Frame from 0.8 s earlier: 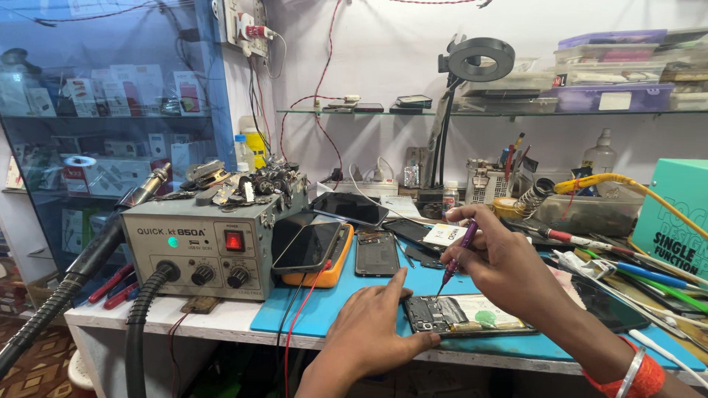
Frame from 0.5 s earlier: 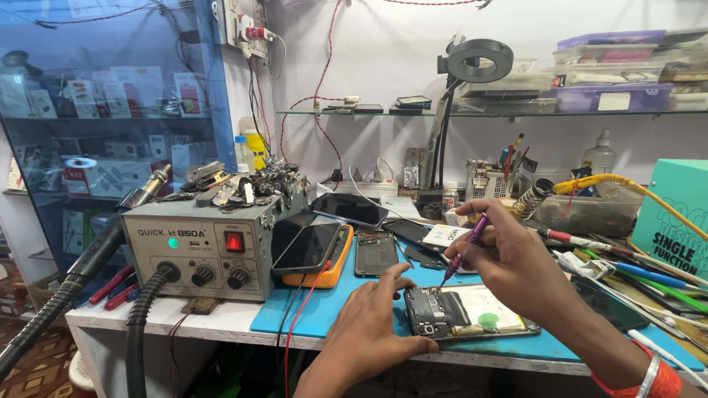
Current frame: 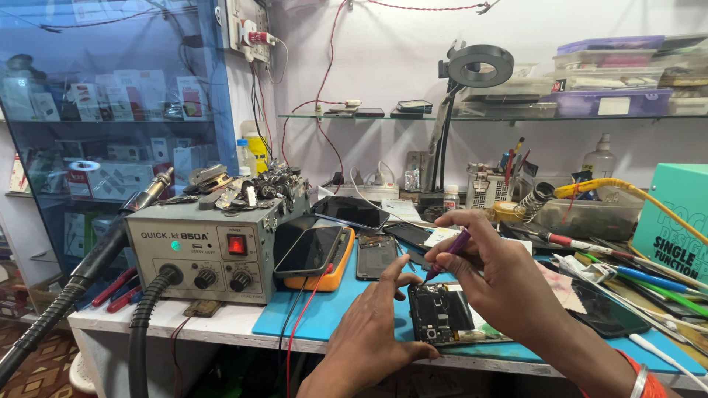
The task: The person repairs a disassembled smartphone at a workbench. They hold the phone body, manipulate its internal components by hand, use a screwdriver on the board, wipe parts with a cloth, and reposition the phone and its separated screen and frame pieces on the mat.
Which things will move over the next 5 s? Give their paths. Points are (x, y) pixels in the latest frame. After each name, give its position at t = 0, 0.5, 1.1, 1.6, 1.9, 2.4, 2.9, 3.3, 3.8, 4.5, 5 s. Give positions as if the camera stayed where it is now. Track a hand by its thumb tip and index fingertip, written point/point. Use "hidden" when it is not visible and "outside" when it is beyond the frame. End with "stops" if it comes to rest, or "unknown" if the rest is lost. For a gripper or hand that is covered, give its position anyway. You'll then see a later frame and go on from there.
opened smartphone body: (470, 313) (472, 312) (471, 313) (471, 313) (471, 313) (469, 317) (469, 313) (467, 315) (468, 322) (470, 323) (453, 330)
purple screwdriver: (447, 254) (471, 262) (478, 259) (473, 270) (474, 276) (470, 288) (467, 290) (458, 294) (470, 278) (506, 271) (526, 288)
left hand: (436, 361)/(401, 253) (435, 361)/(405, 253) (432, 362)/(406, 259) (432, 360)/(408, 262) (432, 360)/(409, 269) (430, 360)/(412, 280) (431, 362)/(409, 270) (427, 359)/(407, 273) (432, 351)/(421, 298) (403, 312)/(406, 304) (401, 273)/(407, 270)
right hand: (441, 259)/(441, 223) (468, 265)/(464, 223) (476, 261)/(478, 227) (465, 273)/(466, 232) (469, 277)/(465, 236) (460, 285)/(457, 249) (458, 289)/(453, 249) (453, 293)/(444, 252) (463, 282)/(462, 243) (498, 269)/(502, 240) (524, 289)/(533, 262)

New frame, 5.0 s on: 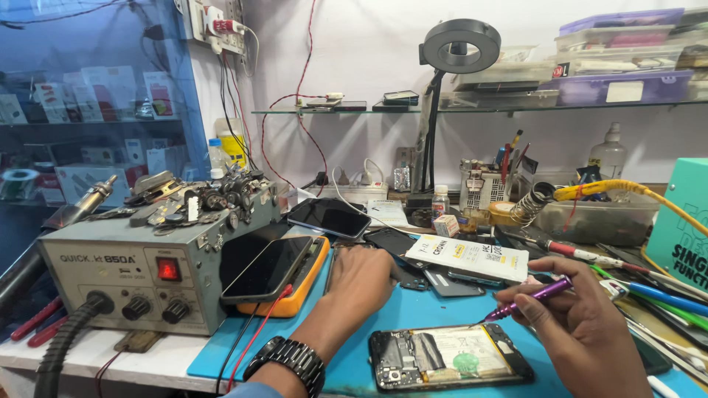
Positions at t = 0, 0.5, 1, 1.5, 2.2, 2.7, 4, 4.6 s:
purple screwdriver: (525, 300) (529, 322) (526, 329) (528, 335) (543, 317) (502, 317) (518, 321) hidden
black phone back cover: (352, 272) (352, 272) (363, 296) (361, 305) (361, 305) (359, 297) (345, 277) (352, 281)
pink-stained cloth: (548, 304) (548, 304) (548, 304) (548, 304) (548, 304) (548, 304) (533, 290) (361, 333)
small SIM card tray: hidden hidden hidden hidden (408, 297) (424, 304) (424, 304) hidden
left hand: (389, 282)/(396, 277) (334, 286)/(340, 280) (345, 324)/(352, 315) (339, 290)/(332, 277) (395, 295)/(402, 285) (326, 296)/(319, 295) (306, 247)/(340, 242) (314, 246)/(374, 242)
right hand: (524, 301)/(534, 270) (532, 317)/(544, 290) (531, 324)/(542, 294) (527, 324)/(534, 297) (554, 316)/(553, 310) (532, 360)/(509, 344) (507, 269)/(519, 267) (371, 316)/(367, 319)

